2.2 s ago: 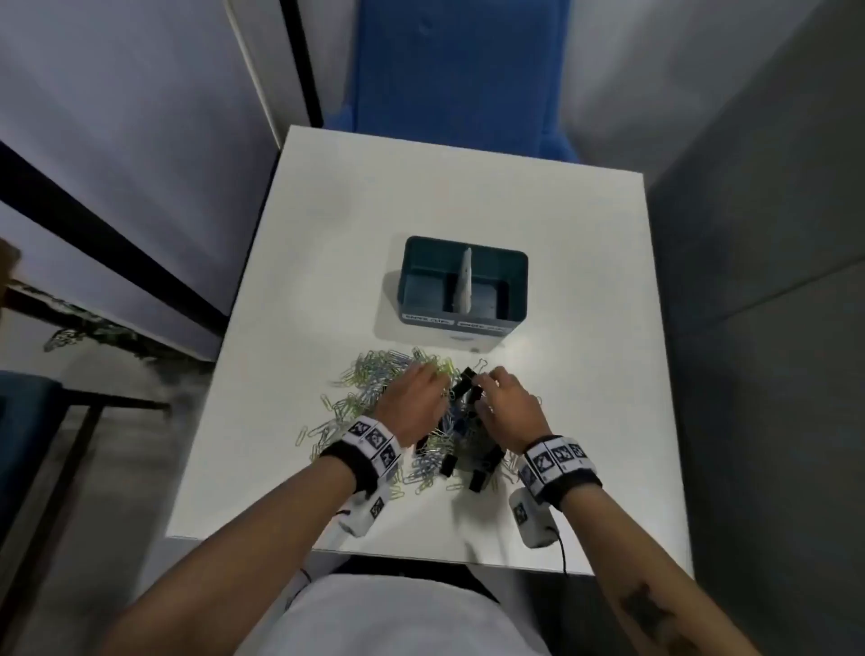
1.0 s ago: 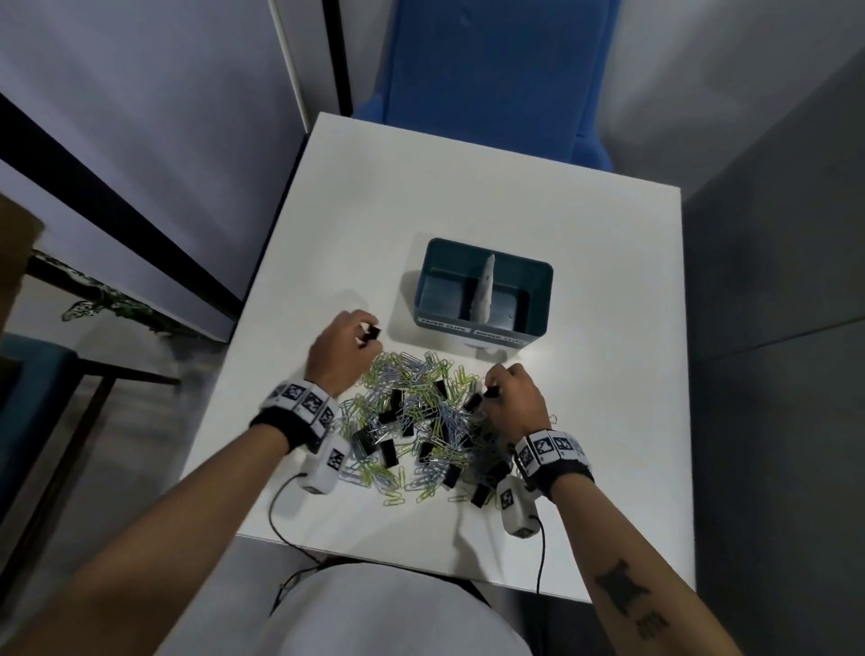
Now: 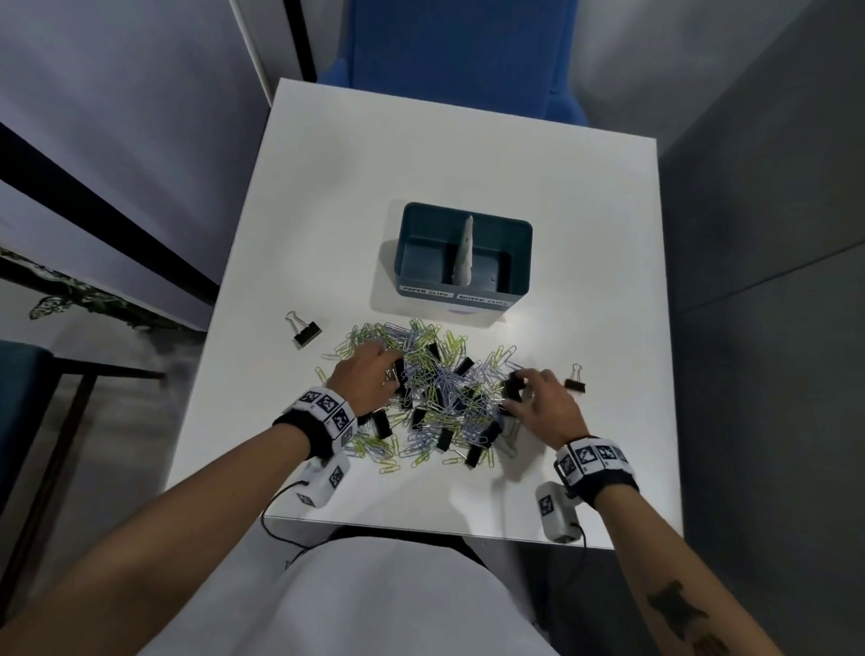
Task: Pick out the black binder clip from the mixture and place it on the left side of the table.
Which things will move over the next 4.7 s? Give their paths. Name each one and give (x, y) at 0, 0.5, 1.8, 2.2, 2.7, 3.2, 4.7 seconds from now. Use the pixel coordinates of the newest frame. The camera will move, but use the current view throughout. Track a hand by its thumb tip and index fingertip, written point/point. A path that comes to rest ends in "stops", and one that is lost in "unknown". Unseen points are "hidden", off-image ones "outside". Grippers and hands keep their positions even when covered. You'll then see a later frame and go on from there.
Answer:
black binder clip: hidden (410, 371) (322, 360) (347, 355) (390, 367) (384, 374) (268, 376)
black binder clip: (514, 387) (498, 372) (578, 391) (572, 400) stops
left hand: (397, 385)/(400, 354) (425, 393)/(412, 369) (331, 375)/(337, 357) (357, 373)/(357, 346) (400, 389)/(398, 355) (389, 389)/(386, 362) (371, 426)/(370, 391)
right hand: (506, 401)/(518, 378) (488, 377)/(505, 377) (581, 395)/(584, 385) (582, 398)/(585, 392) (399, 368)/(401, 355) (420, 368)/(422, 371) (460, 476)/(480, 429)

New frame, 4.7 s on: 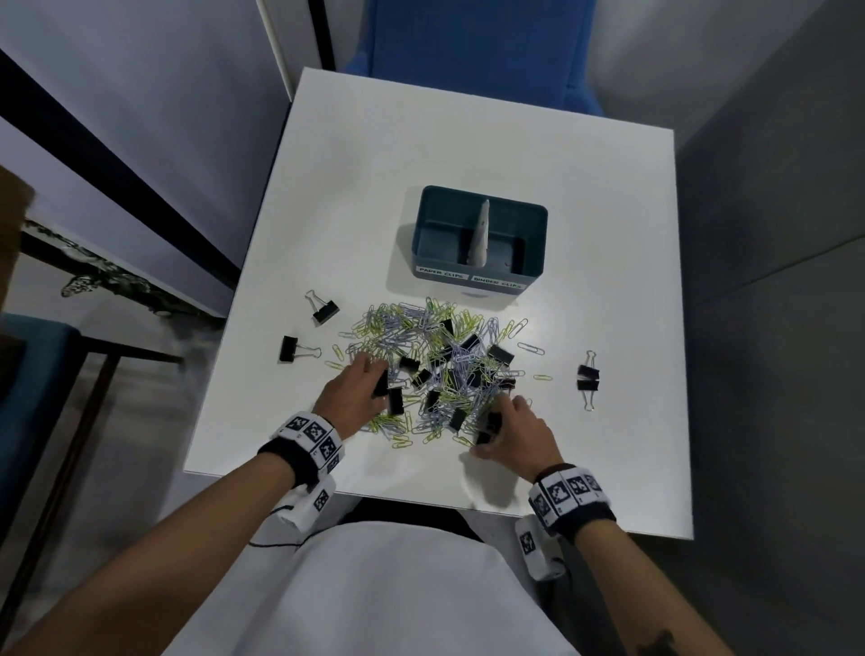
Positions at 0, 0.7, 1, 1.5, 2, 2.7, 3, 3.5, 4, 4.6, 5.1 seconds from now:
black binder clip: (381, 384) (365, 354) (359, 360) (305, 368) (312, 371) stops
black binder clip: (396, 402) (396, 402) (396, 402) (396, 402) (396, 402) (399, 372) (383, 346) (403, 353) (337, 326) (297, 322) (297, 322)
black binder clip: (487, 433) (490, 413) (489, 413) (489, 412) (490, 408) (587, 393) (588, 400) stops
left hand: (385, 402)/(385, 368) (375, 373)/(377, 345) (359, 376)/(381, 344) (308, 376)/(310, 370) (366, 398)/(371, 374) (398, 386)/(401, 361) (390, 366)/(386, 335) (408, 376)/(407, 342) (352, 343)/(341, 329) (339, 359)/(339, 342) (403, 360)/(409, 333)
right hand: (471, 452)/(492, 408) (480, 415)/(490, 405) (480, 414)/(488, 403) (486, 420)/(484, 409) (475, 411)/(489, 396) (578, 402)/(578, 391) (582, 408)/(584, 399) (421, 372)/(430, 344) (492, 355)/(491, 348) (505, 370)/(520, 352) (486, 364)/(498, 339)

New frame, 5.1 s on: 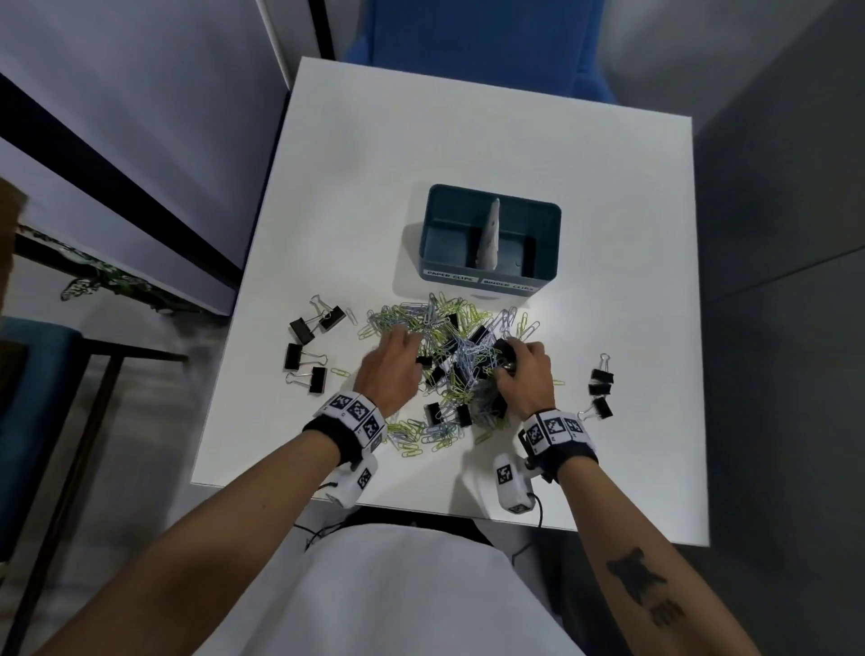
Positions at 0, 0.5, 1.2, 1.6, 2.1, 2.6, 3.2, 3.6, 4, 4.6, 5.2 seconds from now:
black binder clip: (453, 322) (453, 322) (452, 320) (429, 315) (331, 327) (334, 340) stops
black binder clip: hidden hidden hidden hidden hidden hidden (480, 332) (480, 332) (482, 333) (413, 324) (339, 314)
black binder clip: (504, 352) (497, 346) (521, 347) (530, 347) (523, 353) (522, 333) (572, 346) (589, 371) (578, 371) stops
black binder clip: hidden hidden hidden hidden hidden hidden (517, 370) (517, 370) (517, 370) (516, 369) (599, 372)
left hand: (412, 367)/(418, 340) (434, 361)/(443, 347) (452, 325)/(458, 316) (438, 328)/(438, 306) (333, 335)/(331, 321) (500, 377)/(501, 354) (455, 344)/(449, 350) (454, 341)/(463, 333) (469, 348)/(482, 327) (484, 351)/(484, 335) (337, 317)/(340, 311)
right hand: (497, 370)/(508, 343) (486, 358)/(501, 338) (508, 353)/(516, 342) (520, 353)/(526, 342) (512, 357)/(517, 349) (513, 340)/(516, 331) (565, 348)/(568, 339) (584, 377)/(590, 364) (521, 372)/(529, 358) (513, 378)/(514, 358) (604, 377)/(598, 362)

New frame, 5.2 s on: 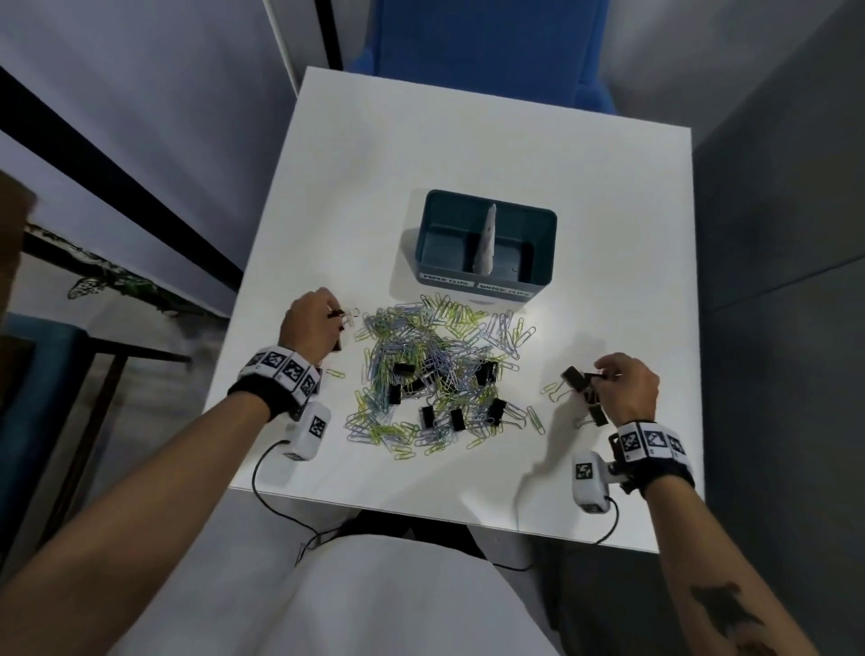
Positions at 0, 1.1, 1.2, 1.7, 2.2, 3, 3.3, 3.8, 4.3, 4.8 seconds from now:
black binder clip: (335, 315) (312, 336) stops
black binder clip: (395, 394) (395, 394) (395, 394) (395, 394) hidden hidden hidden (393, 389) (389, 372) (334, 363)
black binder clip: (457, 419) (457, 419) (457, 419) (457, 419) (457, 419) (457, 415) (456, 414) (468, 417) (478, 402) (504, 390)
left hand: (334, 319)/(337, 312) (370, 383)/(377, 383) (376, 377)/(380, 374) (408, 351)/(404, 325) (427, 340)/(408, 314) (406, 402)/(398, 386) (407, 407)/(407, 384) (397, 400)/(401, 375) (377, 367)/(390, 359) (328, 350)/(342, 348)
right hand: (600, 384)/(594, 368) (521, 411)/(522, 406) (531, 402)/(533, 391) (495, 361)/(505, 344) (454, 349)/(473, 333) (447, 404)/(459, 393) (448, 425)/(453, 409) (458, 420)/(466, 407) (473, 408)/(475, 388) (499, 396)/(493, 382)

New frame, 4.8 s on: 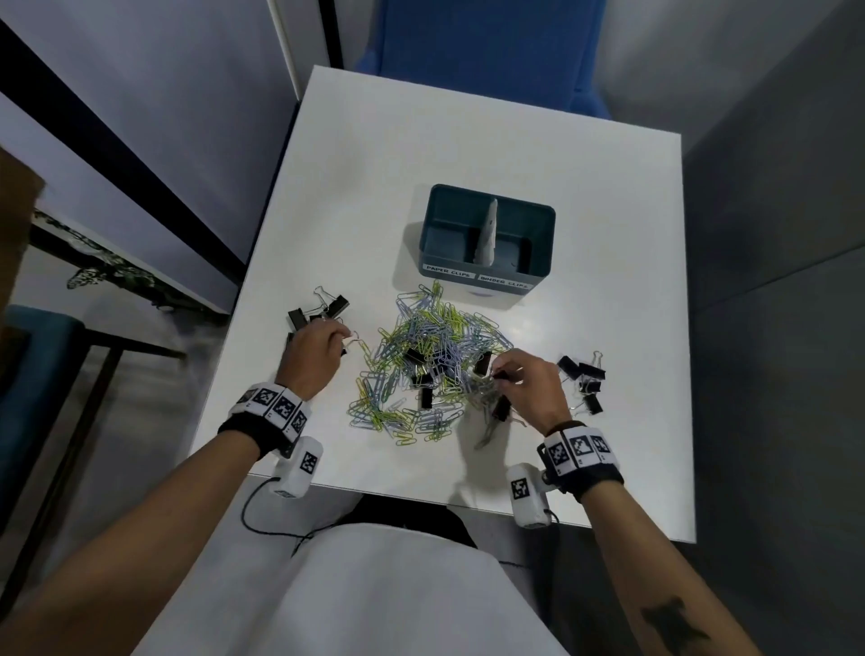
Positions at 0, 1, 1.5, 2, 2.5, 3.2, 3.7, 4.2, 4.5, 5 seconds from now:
black binder clip: (339, 349) (302, 386) stops
black binder clip: (426, 398) (426, 398) (427, 393) (423, 385) (386, 364) (333, 333) (329, 339) (325, 345) stops
black binder clip: (414, 357) (414, 357) (414, 357) (414, 357) (414, 357) (414, 357) (414, 357) (425, 347) (409, 330) (330, 309)
black binder clip: (504, 376) (588, 380) (588, 380) (588, 380) hidden hidden hidden hidden hidden hidden
black binder clip: (501, 408) (501, 408) (494, 401) (508, 398) (580, 370) (583, 376) (585, 379) (585, 379) hidden hidden
black binder clip: (503, 368) (503, 368) (503, 368) (503, 368) (503, 368) (503, 368) (505, 373) (515, 382) (547, 375) (583, 380)
left hand: (334, 336)/(347, 335) (379, 450)/(370, 394) (431, 398)/(412, 390) (424, 393)/(412, 396) (413, 381)/(417, 375) (317, 333)/(335, 325) (369, 347)/(372, 339) (426, 354)/(420, 342) (417, 335)/(413, 333) (332, 316)/(332, 309)
right hand: (500, 383)/(494, 369) (504, 425)/(516, 384) (483, 415)/(493, 395) (500, 401)/(506, 390) (573, 380)/(575, 366) (527, 374)/(518, 354) (510, 387)/(513, 367) (508, 389)/(519, 378) (534, 383)/(540, 376) (588, 393)/(577, 384)

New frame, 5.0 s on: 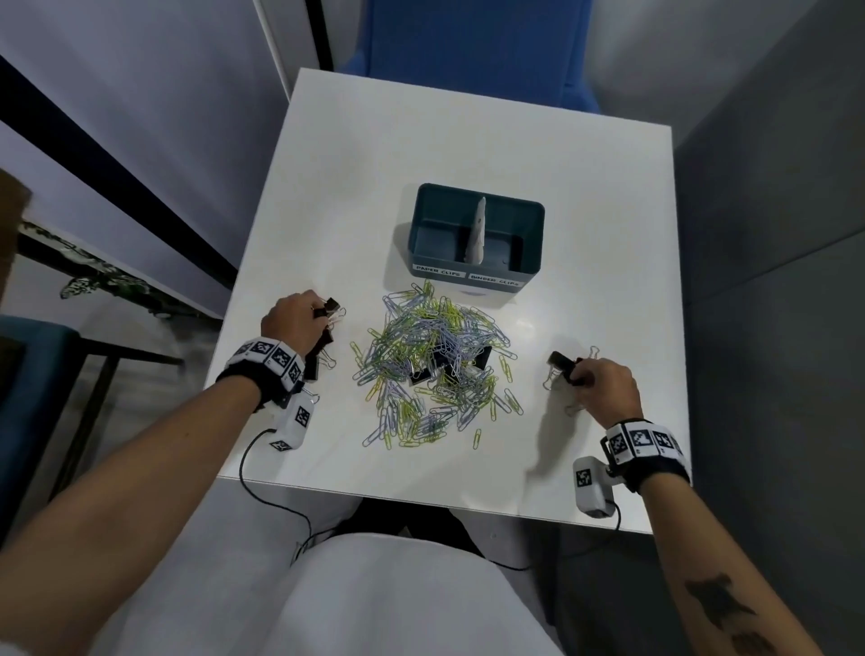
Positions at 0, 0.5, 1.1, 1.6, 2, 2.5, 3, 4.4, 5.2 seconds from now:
black binder clip: (420, 376) (420, 376) (415, 363) (411, 350) (311, 357) (304, 369) (297, 380) stops
black binder clip: (577, 377) (571, 386) (562, 397) stops
black binder clip: (482, 357) (482, 357) (487, 351) (510, 355) (552, 357) (583, 369) hidden hidden hidden
black binder clip: hidden hidden hidden hidden hidden hidden hidden (487, 372) (583, 370)
left hand: (322, 319)/(322, 312) (401, 366)/(400, 359) (423, 375)/(429, 357) (413, 356)/(416, 346) (308, 365)/(313, 355) (300, 375)/(304, 369) (413, 379)/(441, 354) (421, 339)/(417, 332) (411, 360)/(424, 333)
right hand: (582, 390)/(571, 381) (511, 365)/(511, 360) (470, 355)/(490, 350) (502, 362)/(508, 347) (540, 362)/(543, 356) (575, 377)/(579, 368) (512, 376)/(516, 361) (476, 375)/(478, 370) (579, 376)/(585, 367)

